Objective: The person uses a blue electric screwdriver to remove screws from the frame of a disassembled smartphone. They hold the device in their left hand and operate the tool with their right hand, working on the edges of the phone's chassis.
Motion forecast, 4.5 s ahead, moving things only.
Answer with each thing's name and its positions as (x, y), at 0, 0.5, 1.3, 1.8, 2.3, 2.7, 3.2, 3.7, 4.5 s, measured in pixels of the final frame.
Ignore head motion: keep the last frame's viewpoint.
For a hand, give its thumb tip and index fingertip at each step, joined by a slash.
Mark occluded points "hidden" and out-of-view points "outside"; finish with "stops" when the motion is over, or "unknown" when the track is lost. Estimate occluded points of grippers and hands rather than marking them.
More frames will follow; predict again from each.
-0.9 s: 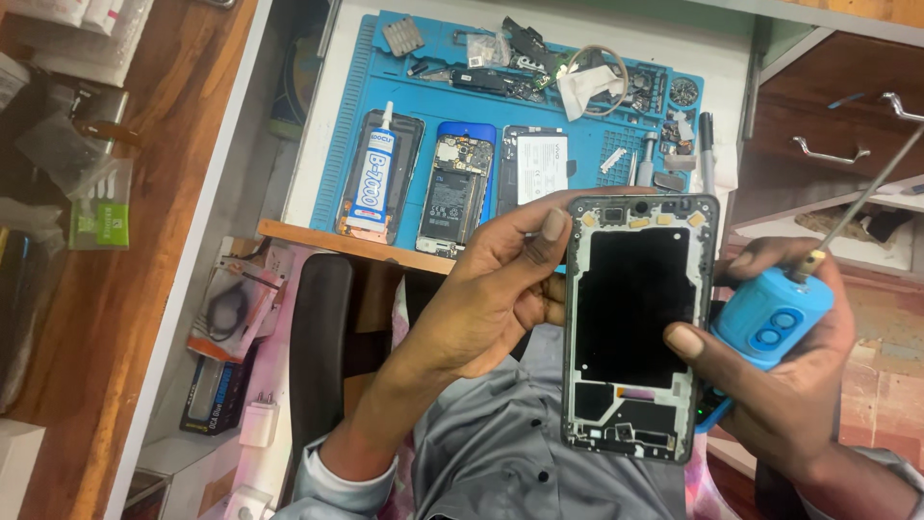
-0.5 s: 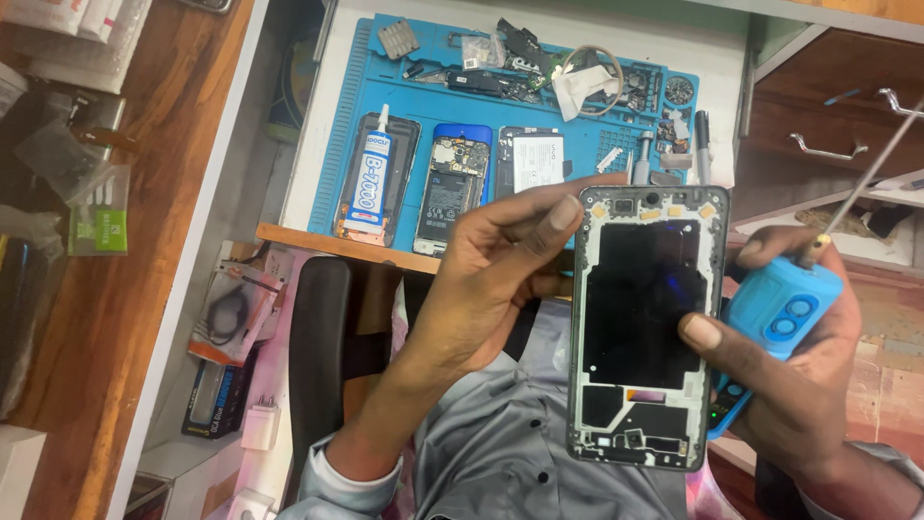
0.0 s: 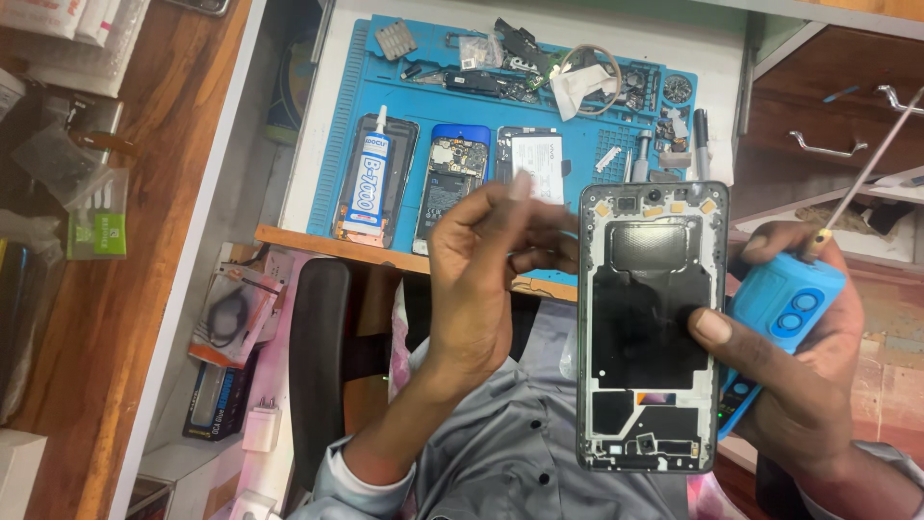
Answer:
disassembled smartphone frame with black center: (651, 326) (647, 326) (556, 264) (474, 210) (462, 204) (458, 202) (462, 209) (468, 208) (484, 214)
blue electric screwdriver: (778, 309) (783, 322) (669, 381) (608, 418) (616, 426) (617, 426) (610, 413) (613, 380) (628, 333)
left hand: (518, 200)/(549, 223) (536, 229)/(587, 205) (453, 193)/(551, 164) (366, 167)/(450, 128) (356, 153)/(434, 121) (349, 150)/(426, 119) (351, 182)/(430, 149) (361, 208)/(436, 158) (397, 163)/(456, 132)
right hand: (703, 324)/(756, 255) (696, 333)/(761, 278) (644, 408)/(628, 327) (586, 454)/(558, 402) (598, 465)/(565, 412) (602, 463)/(569, 416) (593, 443)/(556, 397) (609, 401)/(557, 352) (647, 396)/(591, 263)

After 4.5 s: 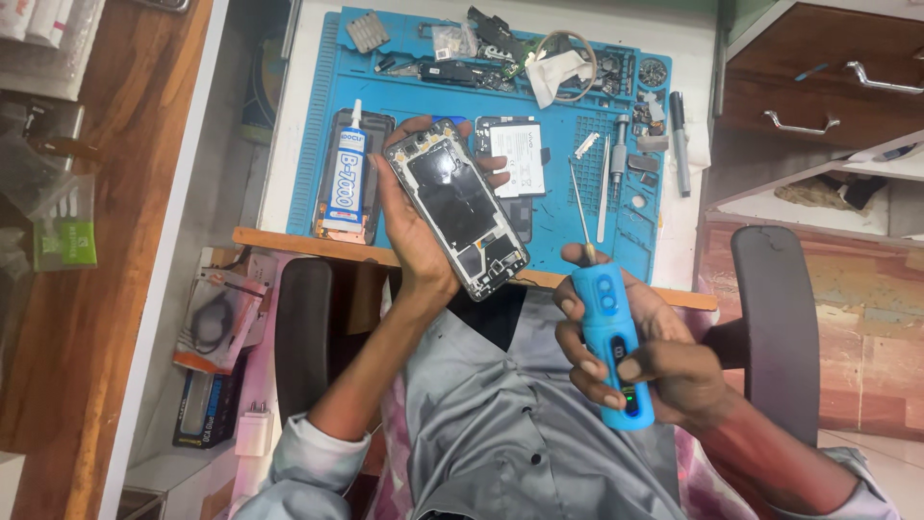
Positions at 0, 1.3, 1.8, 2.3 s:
disassembled smartphone frame with black center: (458, 207) (498, 254) (564, 247) (551, 249)
blue electric screwdriver: (608, 321) (599, 314) (616, 310) (615, 304)
left hand: (370, 158)/(429, 124) (503, 188)/(495, 169) (581, 194)/(568, 164) (476, 216)/(473, 200)
right hand: (628, 383)/(569, 252) (620, 356)/(556, 241) (625, 339)/(579, 232) (629, 325)/(582, 229)

